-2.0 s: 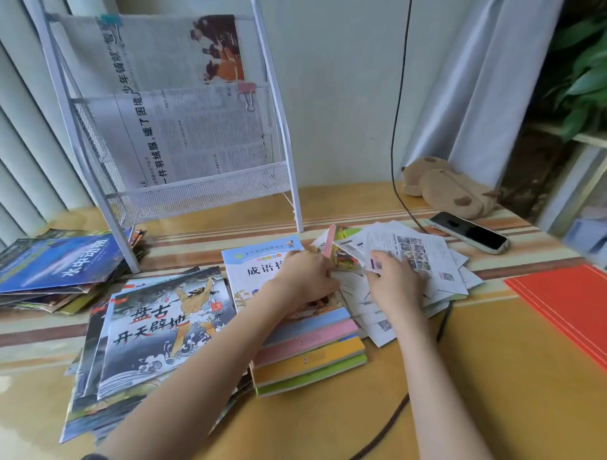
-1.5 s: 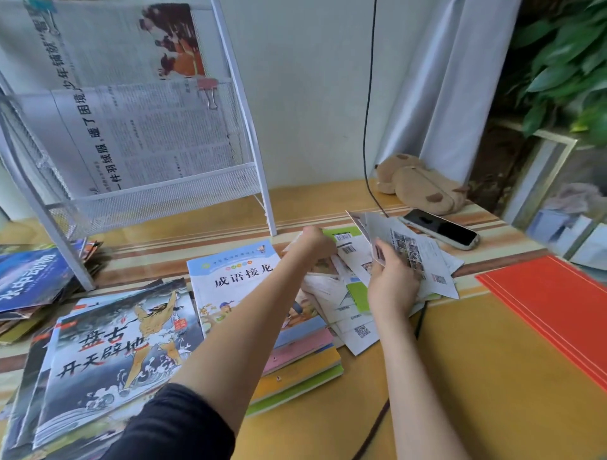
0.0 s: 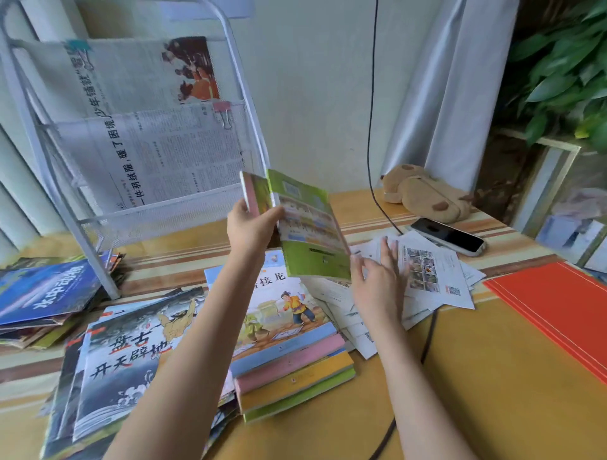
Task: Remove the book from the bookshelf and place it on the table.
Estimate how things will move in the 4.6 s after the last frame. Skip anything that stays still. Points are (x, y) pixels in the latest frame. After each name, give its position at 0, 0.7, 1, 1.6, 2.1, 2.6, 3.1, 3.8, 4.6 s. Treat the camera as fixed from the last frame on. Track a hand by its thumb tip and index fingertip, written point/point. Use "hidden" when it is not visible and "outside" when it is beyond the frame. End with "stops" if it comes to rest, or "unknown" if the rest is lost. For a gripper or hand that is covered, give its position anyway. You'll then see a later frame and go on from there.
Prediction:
green idiom storybook: (308, 228) (325, 210) (268, 275) (281, 309) (286, 304) (300, 302) (299, 300) (297, 302) (262, 299)
pink idiom storybook: (254, 193) (235, 264) (261, 315) (236, 274) (294, 359) (303, 360) (304, 358) (302, 359) (293, 353)
stack of blue, pink, orange and green books: (280, 327) (280, 327) (280, 327) (280, 327) (280, 327) (301, 381) (295, 386) (289, 389) (294, 386)
pile of picture books with dark Pangu cover: (133, 360) (133, 360) (133, 360) (133, 360) (133, 360) (141, 357) (142, 347) (113, 349) (107, 343)
left hand: (286, 211)/(272, 207) (245, 281)/(234, 270) (229, 286)/(238, 268) (251, 300)/(237, 290) (244, 284)/(220, 274) (259, 351)/(237, 306) (206, 430)/(231, 343) (236, 403)/(212, 374) (303, 384)/(266, 354)
right hand: (354, 256)/(353, 264) (348, 240)/(352, 234) (333, 277)/(313, 276) (323, 275)/(316, 254) (290, 284)/(300, 271) (306, 280)/(314, 266) (305, 283)/(309, 269) (312, 284)/(302, 270) (324, 285)/(335, 252)

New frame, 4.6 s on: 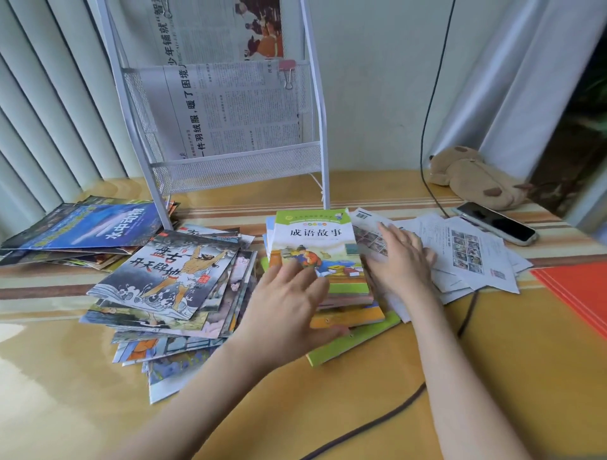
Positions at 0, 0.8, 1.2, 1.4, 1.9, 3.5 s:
pink idiom storybook: (346, 301) (284, 298) (336, 292) stops
stack of blue, pink, orange and green books: (353, 324) (357, 341) (370, 335) (326, 317) (350, 313) (350, 313)
bunch of booklets with orange illustrated cover: (455, 254) (458, 267) (461, 267) (462, 266) (463, 268) (421, 236)
left hand: (350, 331)/(316, 301) (395, 321)/(366, 285) (420, 295)/(387, 289) (414, 311)/(390, 271) (439, 298)/(414, 266) (409, 246)/(407, 237)
right hand: (367, 252)/(381, 223) (400, 282)/(376, 243) (397, 266)/(395, 250) (382, 271)/(405, 243) (414, 264)/(407, 243) (456, 237)/(447, 237)

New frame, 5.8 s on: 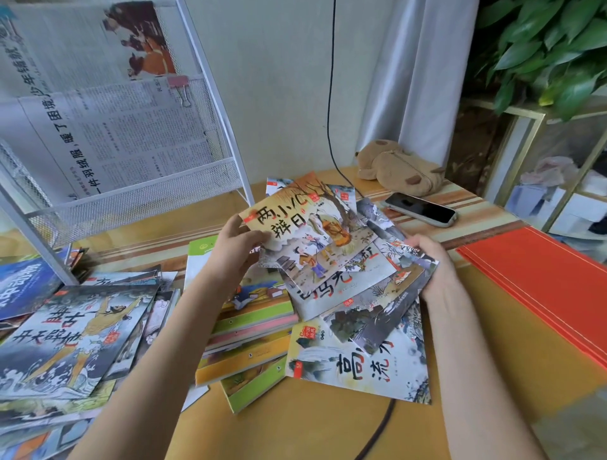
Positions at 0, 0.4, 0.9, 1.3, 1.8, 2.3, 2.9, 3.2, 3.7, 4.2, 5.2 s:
bunch of booklets with orange illustrated cover: (308, 235) (298, 236) (310, 252) (347, 251) (285, 221) (275, 229) (341, 257) (359, 270) (364, 277) (375, 268) (386, 211)
grey Sima Guang booklet: (340, 283) (339, 291) (353, 295) (371, 303) (310, 261) (301, 267) (340, 325) (375, 342) (390, 347) (403, 339) (339, 257)
white Cao Chong elephant booklet: hidden hidden hidden hidden (341, 281) (373, 247) hidden hidden hidden hidden hidden
bunch of booklets with golden axe cover: (360, 356) (360, 356) (360, 356) (360, 356) (360, 356) (360, 356) (360, 356) (360, 356) (394, 409) (389, 407) (362, 342)
left hand: (268, 237)/(265, 222) (252, 215)/(254, 227) (277, 225)/(272, 233) (320, 254)/(314, 235) (248, 221)/(208, 200) (230, 229)/(239, 217) (324, 253)/(310, 229) (344, 280)/(321, 232) (298, 341)/(310, 332) (331, 307)/(329, 285) (303, 247)/(320, 237)
right hand: (403, 247)/(394, 244) (395, 264)/(386, 238) (382, 263)/(385, 241) (380, 253)/(382, 235) (349, 277)/(368, 247) (401, 238)/(408, 229) (370, 234)/(371, 241) (369, 259)/(381, 236) (377, 265)/(384, 236) (385, 262)/(391, 236) (404, 227)/(416, 204)

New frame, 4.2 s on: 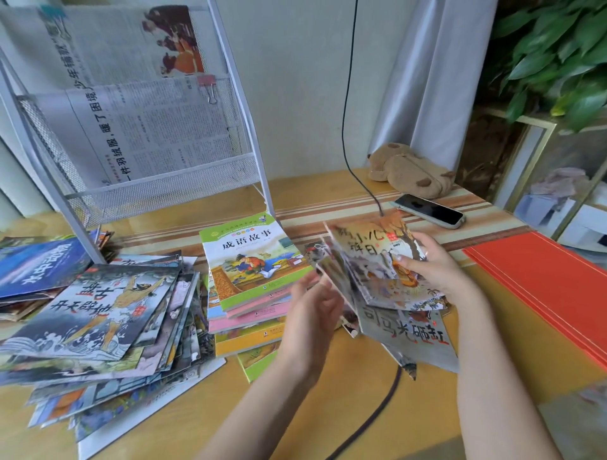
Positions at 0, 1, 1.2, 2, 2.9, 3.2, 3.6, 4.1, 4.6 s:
bunch of booklets with orange illustrated cover: (384, 261) (397, 208) (396, 212) (385, 243) (376, 244) (381, 237) (375, 237) (388, 231) (399, 214)
grey Sima Guang booklet: (408, 327) (351, 249) (338, 216) (324, 220) (323, 221) (334, 201) (321, 213) (315, 235) (341, 199)
bunch of booklets with golden axe cover: (398, 359) (377, 309) (371, 300) (380, 298) (376, 300) (375, 298) (373, 294) (377, 299) (372, 292)
left hand: (343, 290)/(342, 272) (318, 237)/(334, 228) (314, 221)/(331, 221) (349, 227)/(345, 227) (369, 235)/(359, 227) (338, 214)/(357, 220) (316, 212)/(320, 236) (288, 214)/(293, 226) (332, 232)/(328, 219)
right hand: (394, 257)/(400, 233) (413, 224)/(425, 203) (409, 226)/(419, 202) (439, 217)/(419, 209) (394, 224)/(394, 221) (405, 217)/(403, 220) (402, 214)/(397, 215) (411, 213)/(412, 211) (426, 211)/(424, 218)

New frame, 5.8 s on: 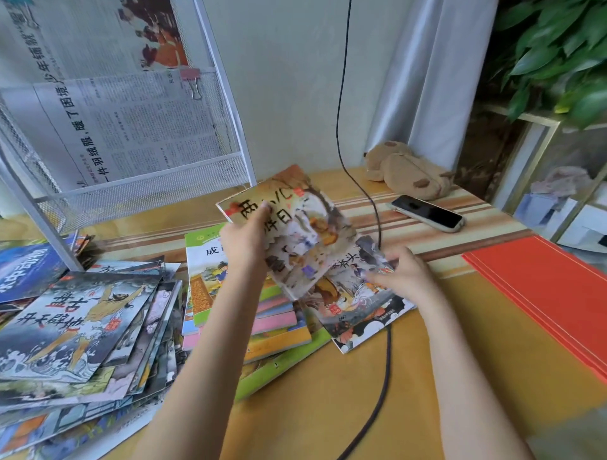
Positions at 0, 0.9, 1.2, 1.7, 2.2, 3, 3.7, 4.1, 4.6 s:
bunch of booklets with orange illustrated cover: (289, 232) (290, 264) (311, 313) (311, 313) (311, 313) (311, 313) (311, 313) (311, 313) (298, 251)
bunch of booklets with golden axe cover: (358, 294) (399, 205) (358, 215) (363, 214) (353, 220) (363, 224) (328, 241) (328, 220) (360, 242)
left hand: (273, 206)/(267, 218) (256, 215)/(262, 221) (291, 231)/(295, 234) (288, 226)/(277, 236) (268, 220)/(264, 232) (286, 255)/(287, 218) (259, 230)/(265, 198) (315, 235)/(258, 173) (333, 265)/(324, 248)
right hand: (361, 270)/(388, 260) (415, 219)/(421, 212) (377, 229)/(381, 223) (378, 229)/(382, 216) (370, 231)/(371, 223) (380, 222)/(395, 211) (355, 233)/(369, 225) (374, 209)/(381, 205) (383, 244)/(378, 218)

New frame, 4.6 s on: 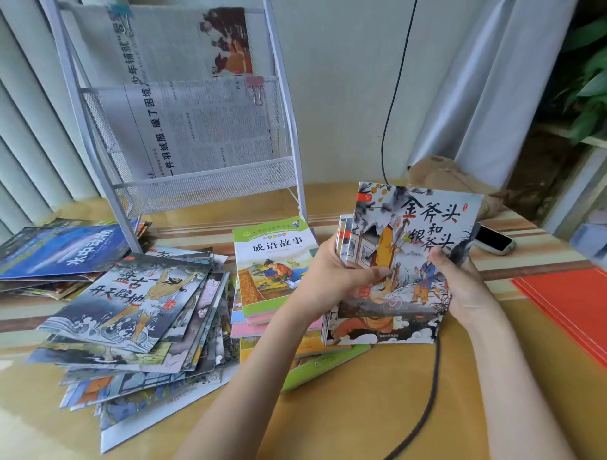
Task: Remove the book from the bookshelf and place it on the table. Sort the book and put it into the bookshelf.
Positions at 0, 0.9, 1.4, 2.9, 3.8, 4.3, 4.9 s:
green idiom storybook: (275, 264) (275, 264) (285, 265) (294, 282) (310, 303) (313, 304) (319, 306)
pink idiom storybook: (261, 319) (261, 319) (261, 319) (261, 319) (289, 392) (286, 403) (275, 427)
stack of blue, pink, orange and green books: (303, 349) (303, 349) (303, 349) (303, 349) (303, 391) (303, 402) (298, 421)
bunch of booklets with orange illustrated cover: (343, 256) (69, 359) (155, 362) (81, 449) stops
bunch of booklets with golden axe cover: (403, 254) (83, 281) (187, 295) (159, 323) stops
white mesh book rack with newspapers: (185, 119) (185, 119) (185, 119) (209, 114) (205, 131) stops
left hand: (380, 273)/(371, 256) (23, 285)/(25, 297) (139, 287)/(109, 274) (129, 223)/(126, 216) (291, 292)/(260, 266) (293, 296)/(265, 278) (298, 305)/(260, 266)
right hand: (439, 257)/(429, 232) (272, 234)/(265, 246) (287, 256)/(309, 236) (317, 197)/(321, 207) (295, 278)/(336, 278) (292, 273)/(315, 288) (298, 280)/(315, 284)

